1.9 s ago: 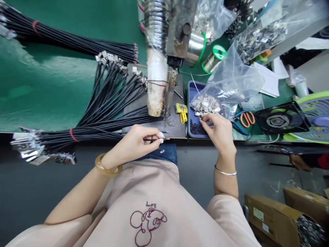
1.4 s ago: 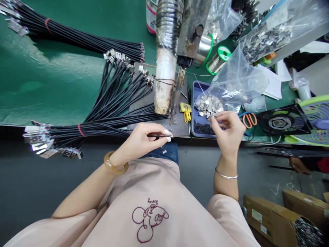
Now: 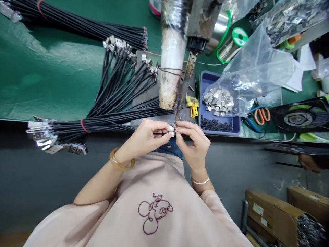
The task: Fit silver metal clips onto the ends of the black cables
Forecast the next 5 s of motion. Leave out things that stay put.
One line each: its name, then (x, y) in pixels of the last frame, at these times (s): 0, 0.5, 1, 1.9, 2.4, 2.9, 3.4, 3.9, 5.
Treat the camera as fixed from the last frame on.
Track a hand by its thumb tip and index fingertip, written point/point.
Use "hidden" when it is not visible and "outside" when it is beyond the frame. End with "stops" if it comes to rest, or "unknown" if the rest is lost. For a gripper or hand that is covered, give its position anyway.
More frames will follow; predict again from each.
black cable: (157, 133) (156, 131) (157, 129) (158, 124) (158, 128) (158, 124) (159, 127) stops
silver metal clip: (175, 127) (181, 122) (177, 126) (177, 121) (179, 124) (178, 121) (178, 124) stops
left hand: (174, 134)/(171, 140) (173, 133)/(174, 135) (173, 129)/(171, 132) (173, 123)/(174, 127) (173, 127)/(175, 131) (173, 124)/(176, 127) stops
right hand: (178, 133)/(175, 133) (188, 129)/(184, 128) (182, 134)/(181, 134) (177, 130)/(176, 133) (181, 130)/(180, 132) (178, 127)/(177, 130) (180, 130)/(180, 134) (178, 128)/(178, 132) (178, 130)/(177, 133)

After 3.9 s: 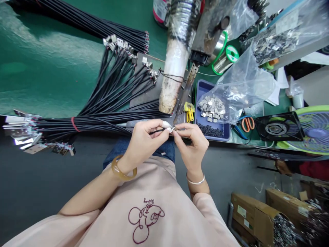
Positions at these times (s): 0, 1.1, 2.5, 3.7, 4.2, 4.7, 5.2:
silver metal clip: (174, 128) (175, 128) (173, 132) (176, 135) (175, 129) (173, 131) (176, 131)
left hand: (171, 130)/(172, 132) (170, 129)/(171, 132) (166, 134)/(158, 149) (169, 135)/(162, 145) (167, 133)/(167, 136) stops
right hand: (176, 132)/(175, 135) (175, 134)/(175, 137) (175, 140)/(174, 138) (198, 120)/(199, 122) (181, 132)/(182, 132) (175, 133)/(175, 133) (207, 137)/(210, 132)

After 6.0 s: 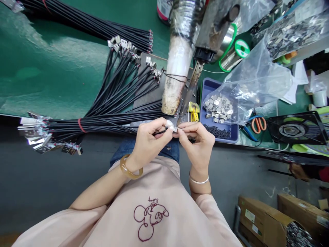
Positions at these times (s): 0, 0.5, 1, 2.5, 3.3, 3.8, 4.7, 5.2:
black cable: (158, 132) (161, 137) (163, 143) hidden hidden hidden hidden hidden
black cable: hidden hidden (168, 129) (160, 137) (157, 134) (158, 133) (158, 135) (159, 131)
silver metal clip: (175, 129) (179, 135) (177, 141) stops
silver metal clip: hidden hidden (221, 122) (176, 131) (179, 133) (181, 130) (180, 132) (177, 129)
left hand: (172, 129)/(170, 136) (173, 135)/(172, 141) (167, 129)/(168, 130) (175, 137)/(172, 144) (175, 135)/(174, 139) (174, 134)/(172, 136) (175, 134)/(173, 137) (174, 131)/(175, 134)
right hand: (179, 131)/(180, 134) (190, 133)/(190, 134) (220, 123)/(222, 126) (179, 137)/(176, 137) (182, 142)/(182, 142) (182, 140)/(184, 141) (185, 141)/(189, 141) (180, 137)/(179, 141)

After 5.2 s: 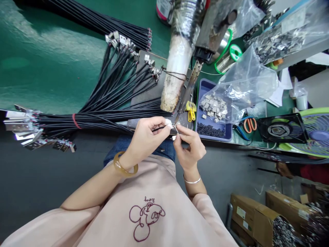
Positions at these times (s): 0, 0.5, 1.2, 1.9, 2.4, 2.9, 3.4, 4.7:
black cable: (157, 128) (157, 126) (157, 130) (157, 126) (157, 129) (158, 127) (158, 127) (154, 138)
silver metal clip: (175, 126) (175, 123) (177, 127) (177, 126) (177, 127) (177, 126) (177, 126) (174, 137)
left hand: (172, 128)/(173, 131) (172, 126)/(173, 128) (172, 129)/(173, 134) (173, 128)/(173, 132) (171, 130)/(169, 137) (170, 127)/(171, 132) (169, 127)/(171, 133) (168, 137)/(162, 151)
right hand: (177, 135)/(177, 138) (176, 133)/(175, 138) (180, 132)/(180, 133) (179, 133)/(178, 136) (178, 133)/(178, 136) (177, 131)/(177, 135) (177, 132)/(176, 135) (174, 140)/(173, 137)

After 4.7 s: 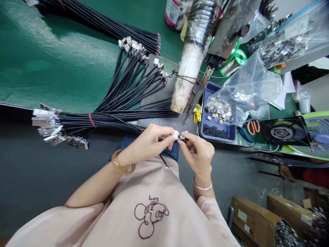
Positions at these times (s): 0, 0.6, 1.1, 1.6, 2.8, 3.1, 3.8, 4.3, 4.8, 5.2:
black cable: (163, 137) (167, 140) (167, 134) (168, 134) (167, 135) (167, 134) (167, 135) (168, 132) (169, 130) (169, 129)
silver metal clip: (182, 137) (184, 138) (185, 131) (184, 127) (183, 127) (184, 128) (183, 127) (186, 130) (183, 127) (183, 127)
left hand: (177, 136)/(171, 149) (178, 143)/(180, 145) (179, 134)/(175, 142) (178, 132)/(178, 136) (178, 133)/(176, 136) (178, 133)/(175, 136) (179, 134)/(178, 136) (180, 132)/(178, 137) (181, 130)/(177, 134) (181, 128)/(178, 133)
right hand: (182, 140)/(181, 137) (205, 129)/(203, 132) (209, 123)/(209, 125) (212, 124)/(211, 126) (188, 131)/(186, 133) (187, 129)/(183, 135) (186, 131)/(186, 139) (198, 135)/(199, 133) (188, 129)/(186, 130) (188, 128)/(186, 129)

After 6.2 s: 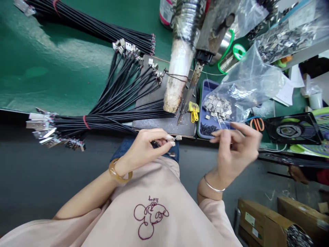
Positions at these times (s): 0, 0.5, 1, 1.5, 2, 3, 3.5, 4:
black cable: hidden (166, 124) (168, 132) (159, 132) (159, 133) (160, 135) (160, 130) (160, 129)
silver metal clip: hidden hidden (220, 123) (179, 129) (177, 130) (180, 129) (178, 126) (177, 125)
thin piece of solder wire: (217, 118) (208, 84) hidden hidden hidden hidden hidden hidden
left hand: (171, 141)/(172, 144) (165, 123)/(168, 124) (175, 135)/(176, 139) (175, 134)/(173, 136) (175, 134)/(173, 140) (174, 135)/(171, 139) (174, 129)/(174, 133) (174, 128)/(173, 134)
right hand: (224, 131)/(227, 128) (205, 119)/(209, 122) (219, 124)/(222, 132) (183, 134)/(181, 133) (179, 134)/(177, 134) (191, 136)/(188, 137) (180, 134)/(179, 135) (179, 133)/(178, 136)

